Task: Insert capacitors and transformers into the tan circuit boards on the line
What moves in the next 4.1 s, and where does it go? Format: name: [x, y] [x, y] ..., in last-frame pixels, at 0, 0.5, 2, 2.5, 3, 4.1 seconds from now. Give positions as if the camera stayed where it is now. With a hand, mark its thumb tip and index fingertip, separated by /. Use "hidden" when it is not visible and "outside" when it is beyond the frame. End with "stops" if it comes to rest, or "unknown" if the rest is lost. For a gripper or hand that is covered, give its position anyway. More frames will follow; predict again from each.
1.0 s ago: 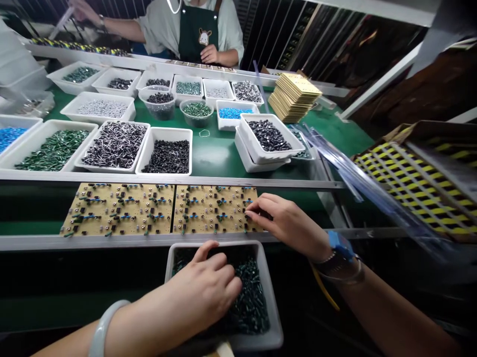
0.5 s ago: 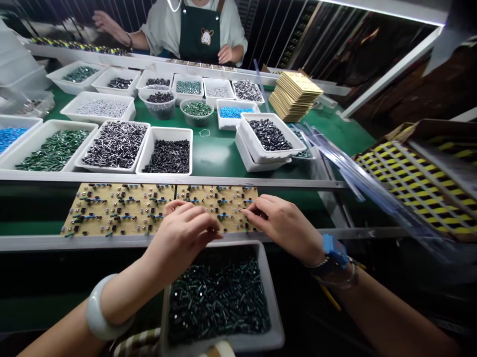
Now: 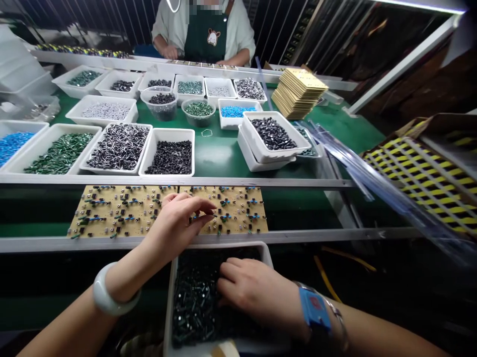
left hand: [211, 215]/[214, 211] [215, 211]/[216, 214] [230, 265]/[233, 270] [207, 208]/[212, 206] [214, 206]/[216, 194] [216, 195]/[217, 199]
right hand: [218, 307]/[229, 293] [216, 295]/[214, 285] [250, 198]/[252, 200] [246, 204]/[251, 205] [247, 202]/[250, 199] [214, 298]/[226, 287]

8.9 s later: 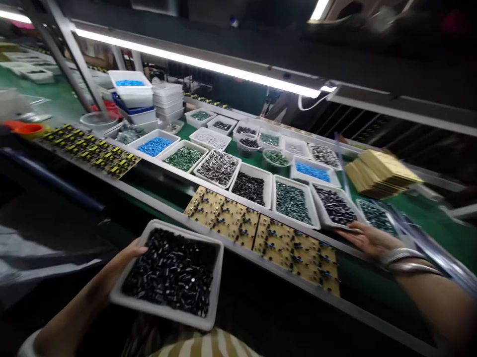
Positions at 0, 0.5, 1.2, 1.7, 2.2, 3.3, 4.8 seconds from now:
white tray of small black capacitors: [172, 272] [180, 272] [183, 274] [167, 261] [164, 254] [161, 247] [161, 247]
white tray of large black capacitors: [337, 207] [322, 246] [279, 355] [244, 311] [235, 284] stops
left hand: [147, 246]/[161, 244] [156, 234]/[160, 216] [183, 249]/[185, 245] [163, 233]/[174, 226] [167, 218]/[176, 210] [189, 201]/[188, 203] [177, 266]/[170, 267]

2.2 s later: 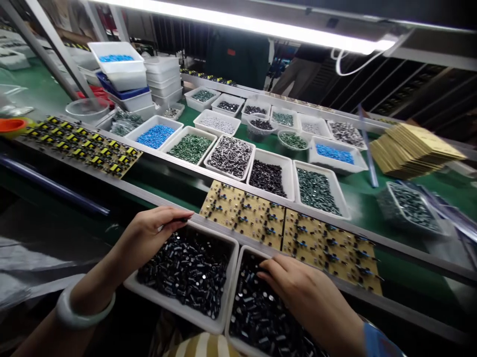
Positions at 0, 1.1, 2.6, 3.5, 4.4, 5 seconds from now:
white tray of small black capacitors: [187, 269] [182, 259] stops
left hand: [184, 224]/[193, 214] [205, 200]/[203, 201] [199, 274]/[192, 276] [195, 199]/[201, 196] [207, 187]/[209, 189] [207, 184]/[212, 187]
right hand: [261, 271]/[266, 275] [268, 256]/[258, 239] [214, 211]/[208, 209] [244, 267]/[250, 263] [260, 264]/[243, 262] [260, 261]/[242, 262]

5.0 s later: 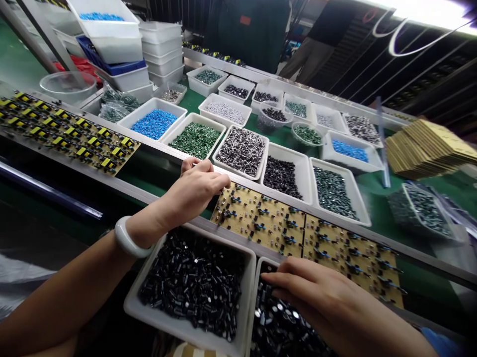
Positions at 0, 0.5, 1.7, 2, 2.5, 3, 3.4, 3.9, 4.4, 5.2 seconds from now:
left hand: [219, 186]/[225, 189] [223, 198]/[224, 199] [221, 279]/[229, 269] [209, 202]/[229, 191] [219, 252]/[213, 244] [212, 279]/[205, 286] [208, 268]/[208, 279] [227, 226]/[239, 226] [223, 184]/[225, 183] [226, 174]/[229, 182]
right hand: [289, 284]/[266, 283] [290, 287]/[271, 288] [244, 207]/[239, 203] [237, 203]/[233, 200] [238, 200]/[233, 204] [241, 196]/[236, 203] [286, 311]/[282, 301] [280, 324]/[281, 320] [270, 324]/[282, 315] [282, 290]/[271, 287]

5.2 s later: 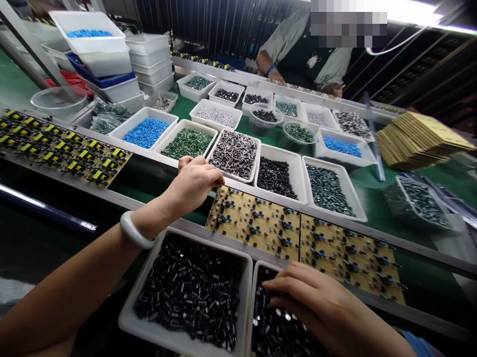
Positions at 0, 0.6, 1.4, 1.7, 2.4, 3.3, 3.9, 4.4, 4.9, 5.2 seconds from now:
white tray of small black capacitors: [189, 292] [189, 292] [189, 292] [208, 305] [214, 309] stops
left hand: [218, 179]/[221, 187] [224, 189]/[228, 190] [229, 301]/[223, 304] [255, 317]/[252, 316] [258, 292]/[269, 300] [249, 193]/[247, 195] [250, 190]/[246, 195] [251, 194]/[246, 196] [271, 289]/[254, 276] [246, 328]/[242, 327]
right hand: [277, 295]/[267, 292] [264, 242]/[253, 231] [232, 192]/[229, 193] [236, 190]/[237, 197] [284, 245]/[281, 248] [300, 334]/[293, 336] [314, 320]/[300, 314] [313, 321]/[310, 316] [299, 237]/[289, 227] [266, 210]/[261, 206]

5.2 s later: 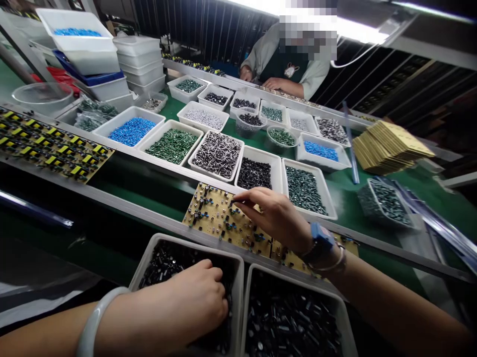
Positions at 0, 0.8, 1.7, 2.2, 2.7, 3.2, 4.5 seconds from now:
left hand: [215, 316]/[210, 315] [224, 266]/[236, 270] [222, 205]/[223, 205] [224, 201]/[220, 204] [229, 208]/[229, 205] [209, 313]/[205, 316] [202, 228]/[211, 214]
right hand: [239, 205]/[235, 201] [234, 199]/[232, 197] [256, 340]/[267, 326] [259, 303]/[263, 303] [262, 270]/[253, 264] [240, 224]/[233, 220] [235, 221]/[229, 215]

